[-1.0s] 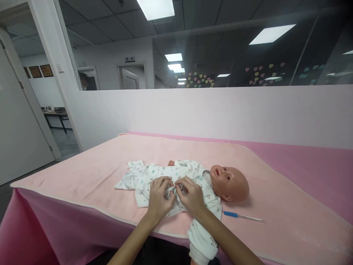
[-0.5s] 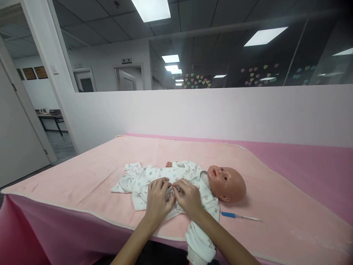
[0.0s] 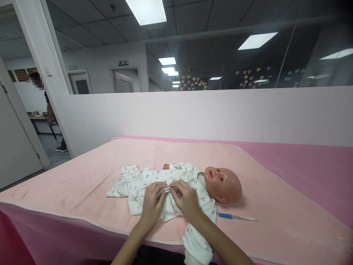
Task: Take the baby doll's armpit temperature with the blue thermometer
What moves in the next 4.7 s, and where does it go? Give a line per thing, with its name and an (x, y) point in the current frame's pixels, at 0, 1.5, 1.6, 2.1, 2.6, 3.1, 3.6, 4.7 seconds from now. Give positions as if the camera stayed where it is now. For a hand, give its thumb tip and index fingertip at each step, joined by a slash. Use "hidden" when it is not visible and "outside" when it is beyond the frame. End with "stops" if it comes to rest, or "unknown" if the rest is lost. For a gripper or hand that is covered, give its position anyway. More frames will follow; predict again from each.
left hand: (166, 191)/(170, 190) (170, 199)/(171, 201) (170, 199)/(171, 199) (171, 196)/(170, 197) (169, 196)/(169, 197) (169, 194)/(170, 190) (169, 194)/(170, 192) (162, 194)/(162, 197)

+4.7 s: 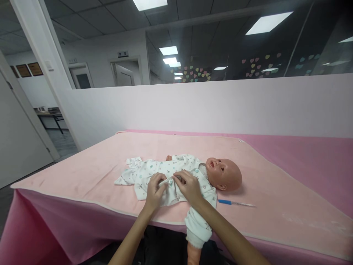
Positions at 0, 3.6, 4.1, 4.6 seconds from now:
blue-capped thermometer: (236, 203) (225, 173) (238, 165) hidden
right hand: (175, 177)/(173, 178) (222, 163)/(226, 169) (249, 139)/(248, 142) unknown

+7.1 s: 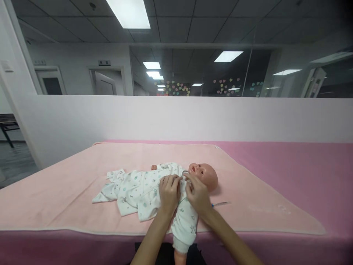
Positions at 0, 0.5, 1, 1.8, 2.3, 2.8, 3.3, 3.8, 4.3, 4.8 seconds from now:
left hand: (179, 181)/(182, 179) (177, 180)/(178, 180) (176, 179)/(177, 182) (177, 180)/(178, 179) (172, 181)/(173, 178) (165, 184)/(168, 182) (165, 184)/(167, 184) (164, 183)/(166, 182) (166, 183)/(167, 182) (156, 185)/(156, 184)
right hand: (189, 185)/(184, 176) (182, 180)/(177, 174) (182, 177)/(178, 171) (182, 177)/(180, 173) (185, 176)/(183, 175) (176, 180)/(171, 174) (171, 185)/(166, 182) (170, 184)/(165, 180) (171, 182)/(166, 181) (172, 181)/(168, 181)

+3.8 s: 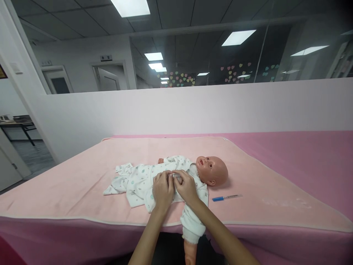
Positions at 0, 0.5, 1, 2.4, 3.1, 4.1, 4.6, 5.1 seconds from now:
blue-capped thermometer: (227, 197) (227, 197) (227, 197) (227, 197) (227, 197) (226, 197) (219, 167) hidden
left hand: (171, 176)/(173, 175) (173, 176)/(174, 175) (163, 178)/(163, 178) (161, 183)/(163, 183) (161, 182)/(162, 183) (187, 171)/(186, 171) (172, 153)/(173, 159) (178, 152)/(180, 152)
right hand: (176, 177)/(172, 173) (177, 175)/(172, 174) (179, 175)/(175, 174) (179, 175)/(175, 174) (179, 175)/(175, 174) (241, 196)/(236, 195) (237, 170)/(232, 172) (187, 155)/(184, 153)

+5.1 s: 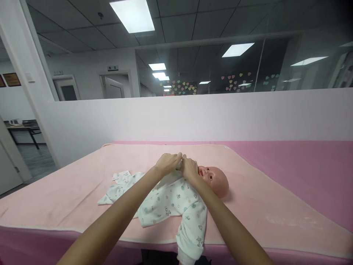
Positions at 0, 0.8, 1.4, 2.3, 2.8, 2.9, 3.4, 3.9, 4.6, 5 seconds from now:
left hand: (177, 161)/(178, 161) (163, 185)/(166, 182) (173, 165)/(170, 173) (172, 166)/(166, 173) stops
right hand: (186, 165)/(183, 162) (197, 181)/(193, 185) (216, 166)/(208, 170) (222, 164)/(218, 164) (213, 166)/(208, 166) (214, 166)/(209, 166) (224, 165)/(220, 163) (214, 169)/(210, 166) (218, 164)/(203, 171) (219, 166)/(214, 168)

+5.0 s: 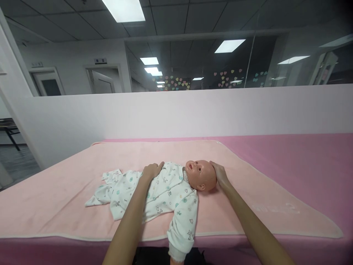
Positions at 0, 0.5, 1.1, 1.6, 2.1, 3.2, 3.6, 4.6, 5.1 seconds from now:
left hand: (164, 162)/(159, 171) (164, 162)/(159, 171) (164, 162)/(159, 171) (164, 162)/(159, 171) (164, 162)/(159, 171) (164, 162)/(159, 170) (164, 162)/(159, 170) (184, 183)/(184, 177) unknown
right hand: (210, 160)/(205, 163) (204, 163)/(201, 158) (208, 160)/(198, 164) (210, 161)/(205, 163) (206, 160)/(200, 160) (207, 159)/(199, 163) (207, 160)/(198, 165) (205, 158)/(201, 163) (188, 166)/(185, 168)

